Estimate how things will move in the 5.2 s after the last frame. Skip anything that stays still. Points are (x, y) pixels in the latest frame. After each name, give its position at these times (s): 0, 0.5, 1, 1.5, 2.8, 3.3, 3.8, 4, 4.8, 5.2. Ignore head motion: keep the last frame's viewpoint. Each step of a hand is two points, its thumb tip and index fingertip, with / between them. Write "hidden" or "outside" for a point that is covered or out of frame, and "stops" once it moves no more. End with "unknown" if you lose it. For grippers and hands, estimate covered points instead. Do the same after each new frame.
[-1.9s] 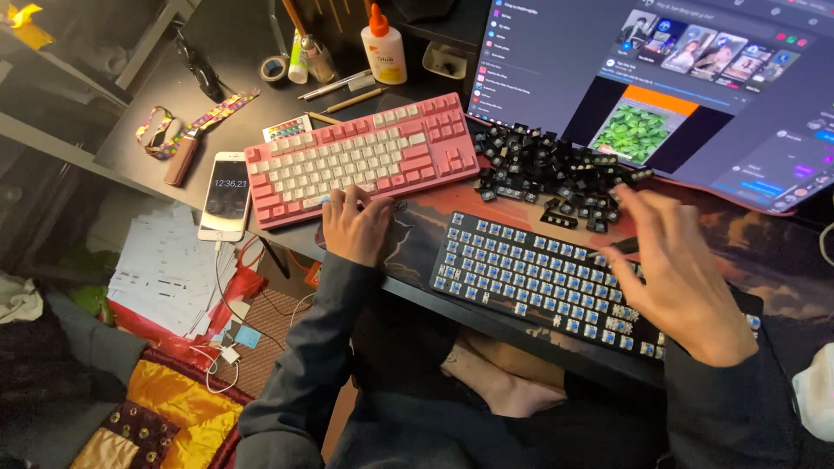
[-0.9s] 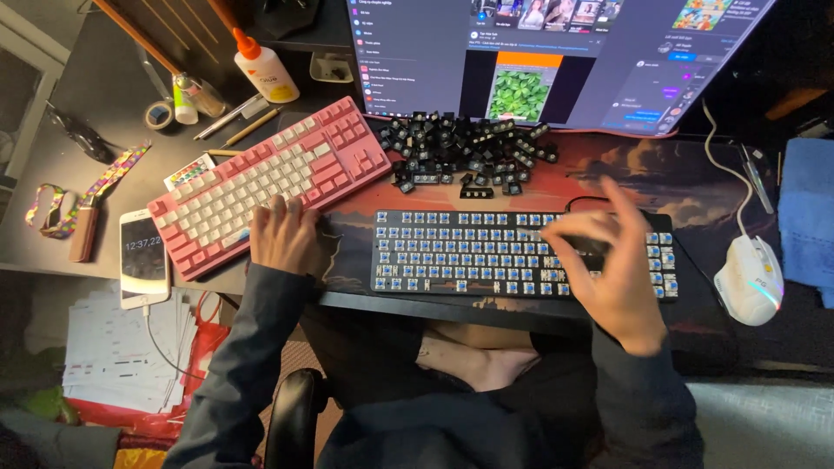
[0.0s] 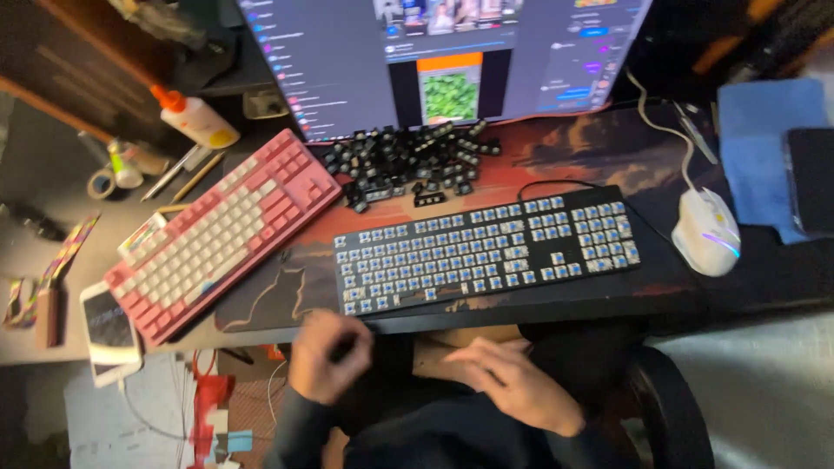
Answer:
black-handled screwdriver: hidden hidden hidden (560, 279) (546, 217) (588, 179) (576, 179) (574, 181) (560, 190) (545, 194)
left hand: (362, 343)/(365, 335) (425, 382)/(427, 371) (439, 371)/(440, 365) (381, 309)/(380, 303) (358, 281)/(368, 276) stops
right hand: (469, 373)/(446, 362) (441, 384)/(430, 371) (456, 371)/(447, 363) (541, 276)/(541, 263) (532, 218)/(541, 225) (578, 165)/(583, 148) (564, 163)/(557, 167) (565, 164)/(556, 171) (573, 174)/(546, 176) (544, 190)/(524, 189)

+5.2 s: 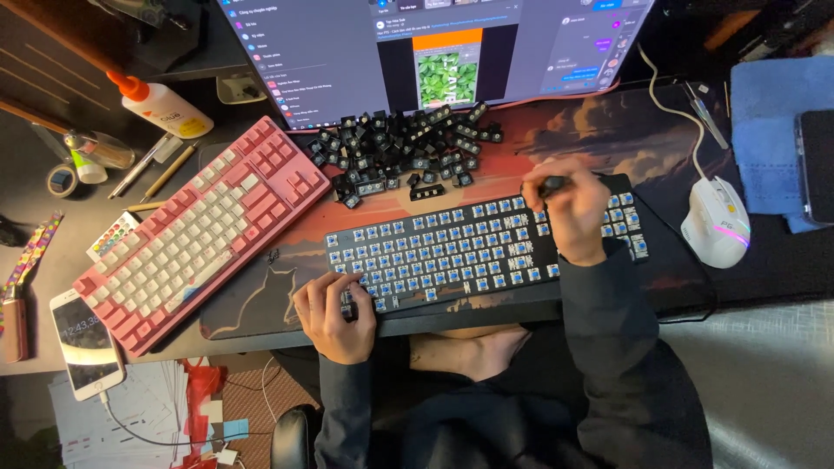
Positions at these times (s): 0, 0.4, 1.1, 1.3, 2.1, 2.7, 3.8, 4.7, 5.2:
black-handled screwdriver: (553, 186) (560, 179) (581, 181) (569, 177) (568, 173) (571, 180) (571, 182) (562, 188) (564, 188)
right hand: (552, 183)/(529, 180) (562, 177)/(565, 169) (581, 174)/(592, 167) (611, 165)/(566, 165) (590, 168)/(569, 165) (605, 182)/(582, 158) (571, 180)/(573, 174) (571, 190)/(562, 179) (607, 186)/(553, 171)

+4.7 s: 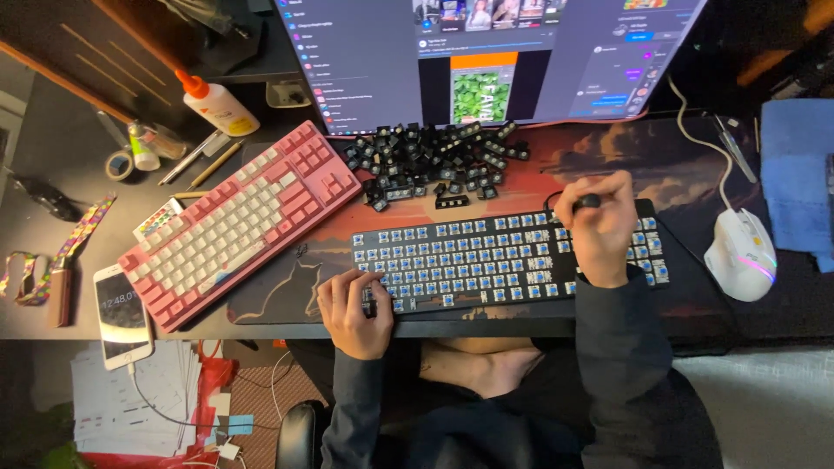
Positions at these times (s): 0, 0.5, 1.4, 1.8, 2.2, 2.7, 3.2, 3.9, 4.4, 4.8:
left hand: (371, 279)/(381, 280) (369, 279)/(380, 279) (359, 280)/(352, 267) (304, 267)/(287, 261) (301, 266)/(285, 257) (299, 265)/(291, 256) (297, 261)/(294, 261) stops
right hand: (592, 207)/(583, 197) (629, 206)/(575, 189) (603, 209)/(586, 200) (610, 204)/(591, 200) (614, 205)/(583, 200) (596, 212)/(582, 202) (600, 204)/(575, 199) (623, 210)/(582, 196) (621, 201)/(581, 197) (629, 201)/(587, 191)

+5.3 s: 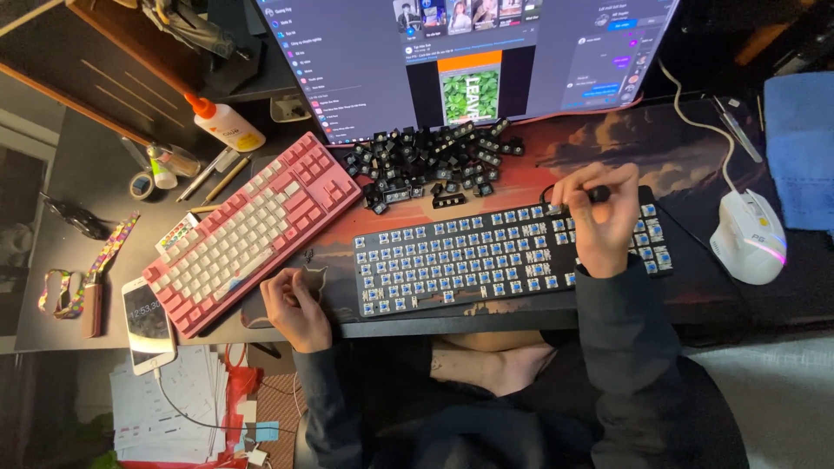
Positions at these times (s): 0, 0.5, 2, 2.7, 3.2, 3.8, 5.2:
black-handled screwdriver: (588, 197) (527, 337) (614, 206) (675, 189) (636, 175) (636, 179) (612, 174)
left hand: (297, 270)/(301, 273) (477, 337)/(474, 338) (357, 278)/(368, 279) (359, 275)/(370, 282) stops
right hand: (576, 190)/(587, 192) (477, 348)/(475, 334) (590, 200)/(596, 201) (688, 153)/(655, 195) (658, 134)/(634, 176) (658, 138)/(633, 177) (612, 171)/(613, 168)

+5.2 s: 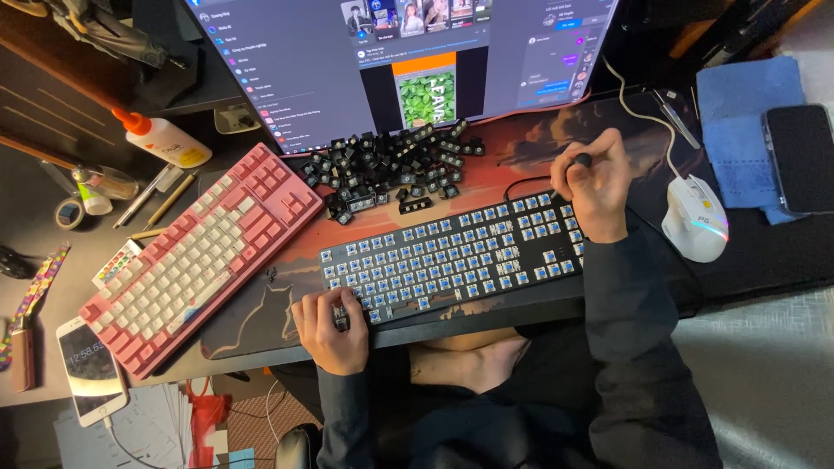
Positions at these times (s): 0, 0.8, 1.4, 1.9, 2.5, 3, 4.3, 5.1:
black-handled screwdriver: (576, 167) (591, 169) (594, 165) (584, 178) (587, 179) (595, 178) (595, 174) (590, 179)
left hand: (339, 289)/(348, 296) (344, 290)/(351, 296) (343, 289)/(342, 291) (279, 293)/(267, 289) (277, 284)/(272, 284) (266, 286)/(265, 292) (273, 295)/(256, 287) (292, 293)/(286, 287)
right hand: (576, 164)/(576, 161) (591, 162)/(608, 156) (631, 156)/(601, 139) (601, 168)/(594, 163) (590, 187)/(609, 165) (618, 175)/(611, 178) (616, 165)/(608, 154) (623, 167)/(597, 153)

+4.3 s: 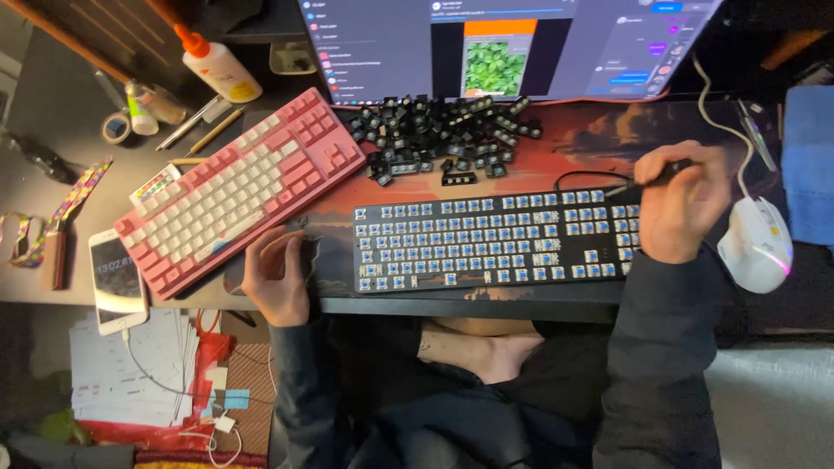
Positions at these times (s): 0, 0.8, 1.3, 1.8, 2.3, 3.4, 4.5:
left hand: (297, 244)/(282, 232) (317, 245)/(311, 237) (336, 243)/(336, 230) (354, 256)/(351, 243) (352, 251)/(352, 241) (352, 255)/(352, 244) (356, 256)/(350, 248)
right hand: (686, 170)/(678, 157) (692, 173)/(664, 154) (713, 190)/(671, 156) (704, 175)/(664, 178) (696, 171)/(660, 177) (698, 175)/(665, 164) (701, 176)/(665, 162)

